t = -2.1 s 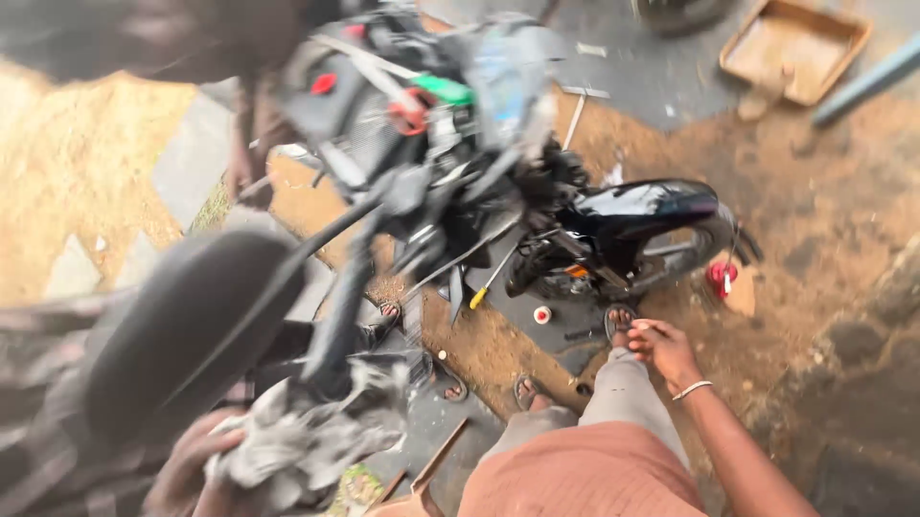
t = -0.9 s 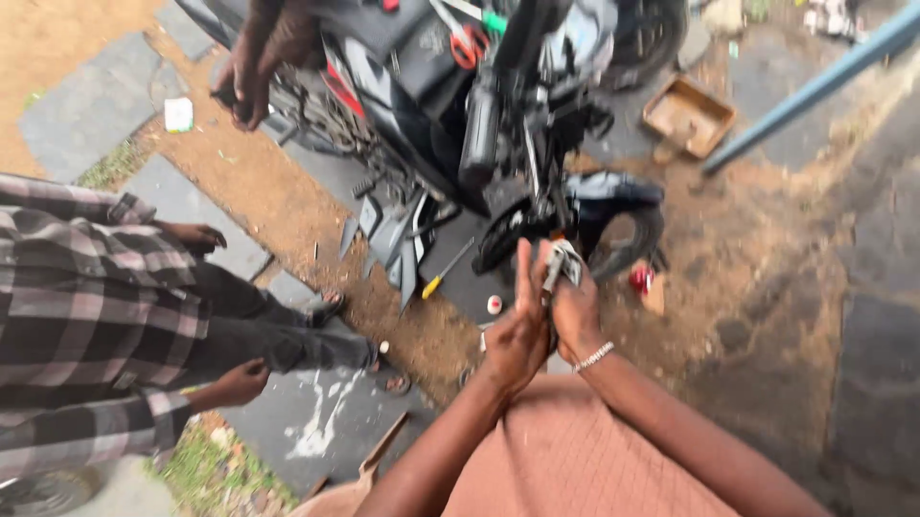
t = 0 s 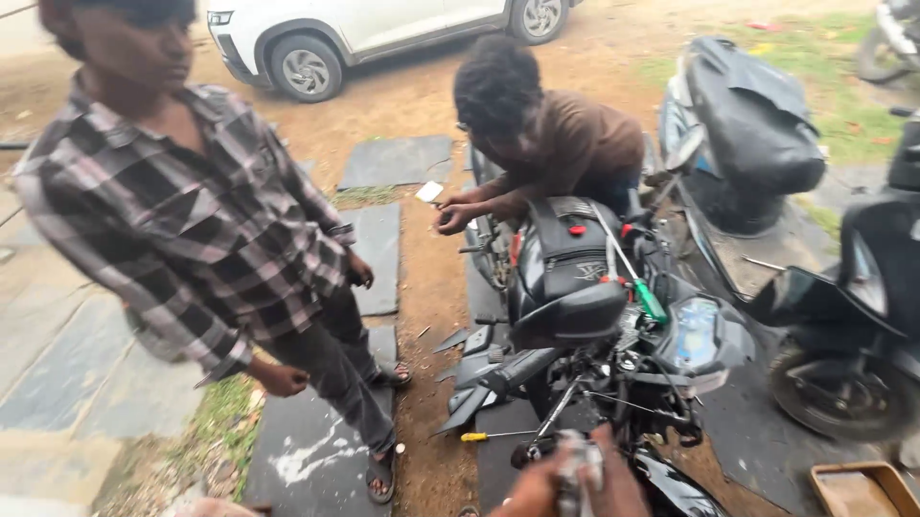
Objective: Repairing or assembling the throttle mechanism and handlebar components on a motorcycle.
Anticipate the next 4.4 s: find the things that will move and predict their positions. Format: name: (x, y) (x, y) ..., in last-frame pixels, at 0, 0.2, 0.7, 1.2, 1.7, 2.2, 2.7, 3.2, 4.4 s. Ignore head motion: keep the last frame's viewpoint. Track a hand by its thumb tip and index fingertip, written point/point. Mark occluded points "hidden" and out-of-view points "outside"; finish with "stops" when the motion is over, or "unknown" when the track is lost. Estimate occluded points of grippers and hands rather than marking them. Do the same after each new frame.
grey cloth rag: (578, 471) (566, 489) (588, 505) (679, 490) (644, 462) (596, 482) (532, 456) (532, 450) (559, 430)
left hand: (552, 446)/(569, 458) (567, 473)/(568, 465) outside (551, 434)/(517, 392) (509, 386)/(513, 361) (486, 371)/(504, 363) (488, 361)/(509, 355) (513, 400)/(517, 347) (523, 395)/(528, 354)
right hand: (583, 475)/(601, 437) (575, 490)/(583, 455) (589, 499)/(589, 498) (664, 469)/(681, 446) (627, 444)/(642, 414) (593, 461)/(598, 450) (520, 435)/(535, 404) (522, 425)/(533, 389) (550, 415)/(553, 406)

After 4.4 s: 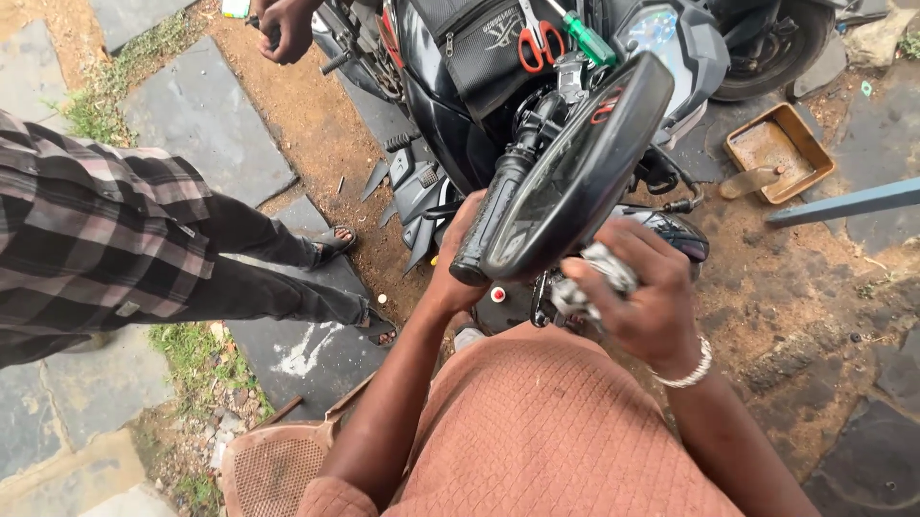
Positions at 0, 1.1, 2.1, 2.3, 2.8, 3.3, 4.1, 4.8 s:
grey cloth rag: (592, 280) hidden hidden hidden hidden (692, 282) (646, 221) (630, 216)
black throttle switch housing: hidden hidden (477, 214) (488, 214) (498, 223) hidden hidden hidden
black throttle cable: hidden hidden hidden hidden hidden hidden (632, 151) (612, 152)
left hand: (528, 246)/(512, 191) (512, 256)/(499, 194) (434, 169)/(496, 199) (446, 166)/(509, 207) (522, 247)/(527, 204) (510, 206)/(508, 187) (510, 221)/(489, 174) (503, 223)/(486, 180)
right hand: (577, 269)/(573, 251) (576, 252)/(606, 245) (563, 266)/(597, 211) (562, 282)/(592, 226) (552, 290)/(585, 225) (715, 242)/(709, 204) (621, 195)/(626, 170) (598, 198)/(594, 177)

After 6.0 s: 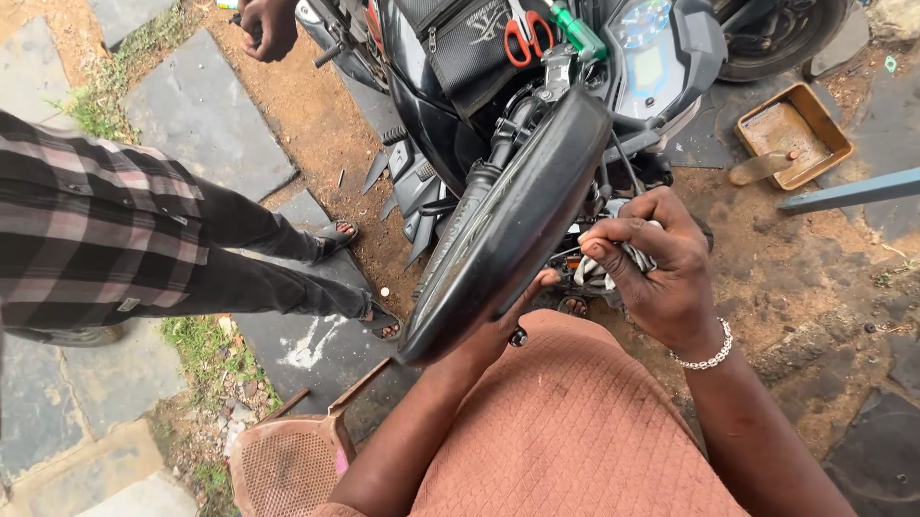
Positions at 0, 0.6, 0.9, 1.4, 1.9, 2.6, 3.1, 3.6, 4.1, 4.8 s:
grey cloth rag: (621, 258) (587, 279) (586, 281) (602, 272) (596, 278) (593, 241) (593, 243) (607, 245) (643, 241) (695, 235)
black throttle cable: (630, 175) (632, 174) (634, 173) (650, 171) (650, 168) (664, 152) (654, 150) hidden hidden hidden
left hand: (546, 291)/(550, 270) (533, 277)/(537, 250) (526, 278)/(533, 257) (528, 265)/(533, 245) (544, 270)/(543, 251) (515, 255)/(485, 219) (526, 271)/(516, 242) (513, 251)/(487, 220) (513, 244)/(489, 222) (517, 241)/(511, 214)
right hand: (585, 251)/(588, 235) (556, 261)/(556, 248) (554, 262)/(551, 258) (570, 261)/(574, 249) (565, 260)/(565, 252) (576, 224)/(584, 207) (577, 236)/(580, 188) (580, 239)/(565, 210) (616, 257)/(638, 264) (654, 230)/(673, 195)

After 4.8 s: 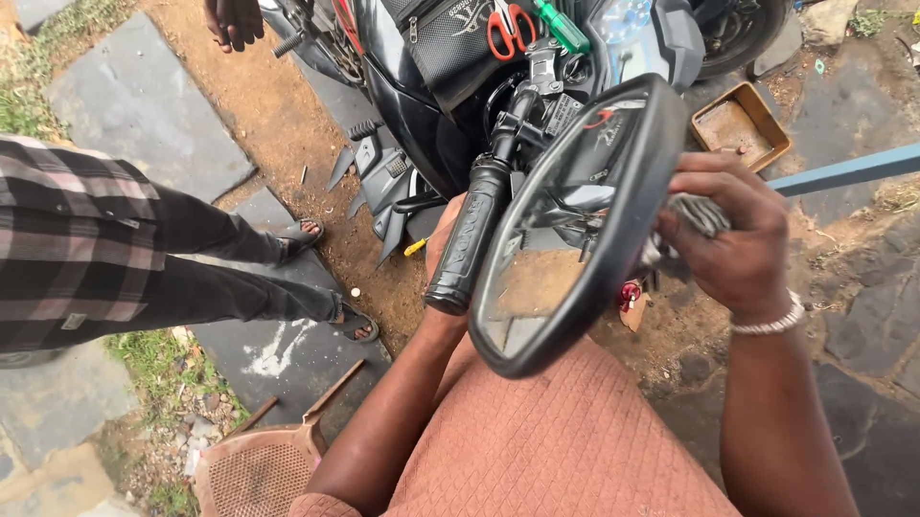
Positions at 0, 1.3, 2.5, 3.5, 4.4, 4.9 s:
grey cloth rag: (690, 224) (613, 215) (613, 226) (620, 218) (628, 220) (619, 217)
left hand: (511, 231)/(505, 204) (512, 225)/(507, 210) (500, 211)/(505, 208) (501, 214)/(498, 202) (573, 222)/(545, 172) (567, 212)/(547, 164)
right hand: (650, 219)/(669, 184) (578, 214)/(580, 190) (581, 206)/(582, 192) (590, 219)/(589, 182) (592, 220)/(617, 199) (579, 227)/(606, 198)

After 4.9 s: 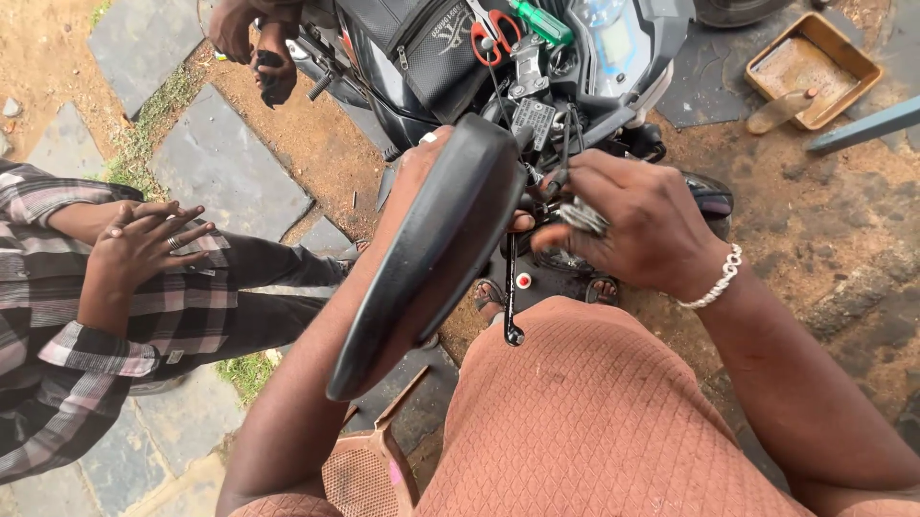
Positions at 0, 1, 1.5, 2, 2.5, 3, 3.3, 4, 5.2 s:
grey cloth rag: (581, 218) (584, 215) (583, 221) (582, 221) (579, 232) (579, 230) (579, 230) (569, 228) (556, 248)
black throttle cable: (572, 144) (583, 144) (587, 138) (589, 139) (591, 137) (585, 134) stops
left hand: (530, 219)/(503, 175) (522, 203)/(514, 152) (526, 207)/(506, 174) (519, 198)/(499, 176) (520, 203)/(511, 171) (525, 195)/(516, 161) (520, 197)/(508, 166) (528, 203)/(513, 155) (530, 205)/(509, 162)
right hand: (540, 234)/(566, 201) (543, 232)/(551, 201) (542, 236)/(552, 202) (547, 218)/(559, 199) (554, 215)/(558, 200) (552, 211)/(583, 205) (552, 218)/(570, 198) (551, 217)/(572, 203) (545, 224)/(561, 196)

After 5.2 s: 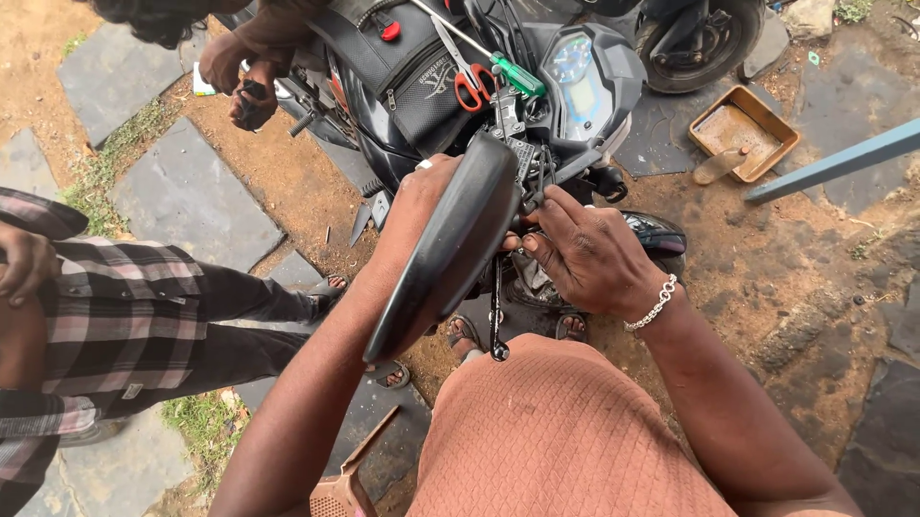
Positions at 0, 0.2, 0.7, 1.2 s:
grey cloth rag: (535, 264) (537, 266) (713, 256) (607, 373)
black throttle cable: (546, 165) (549, 166) (494, 175) (442, 185)
left hand: (509, 225)/(488, 187) (499, 210)/(490, 183) (429, 270)/(410, 237) (485, 305)/(506, 310)
right hand: (524, 242)/(536, 217) (526, 241)/(540, 222) (715, 235)/(718, 185) (682, 375)/(653, 363)

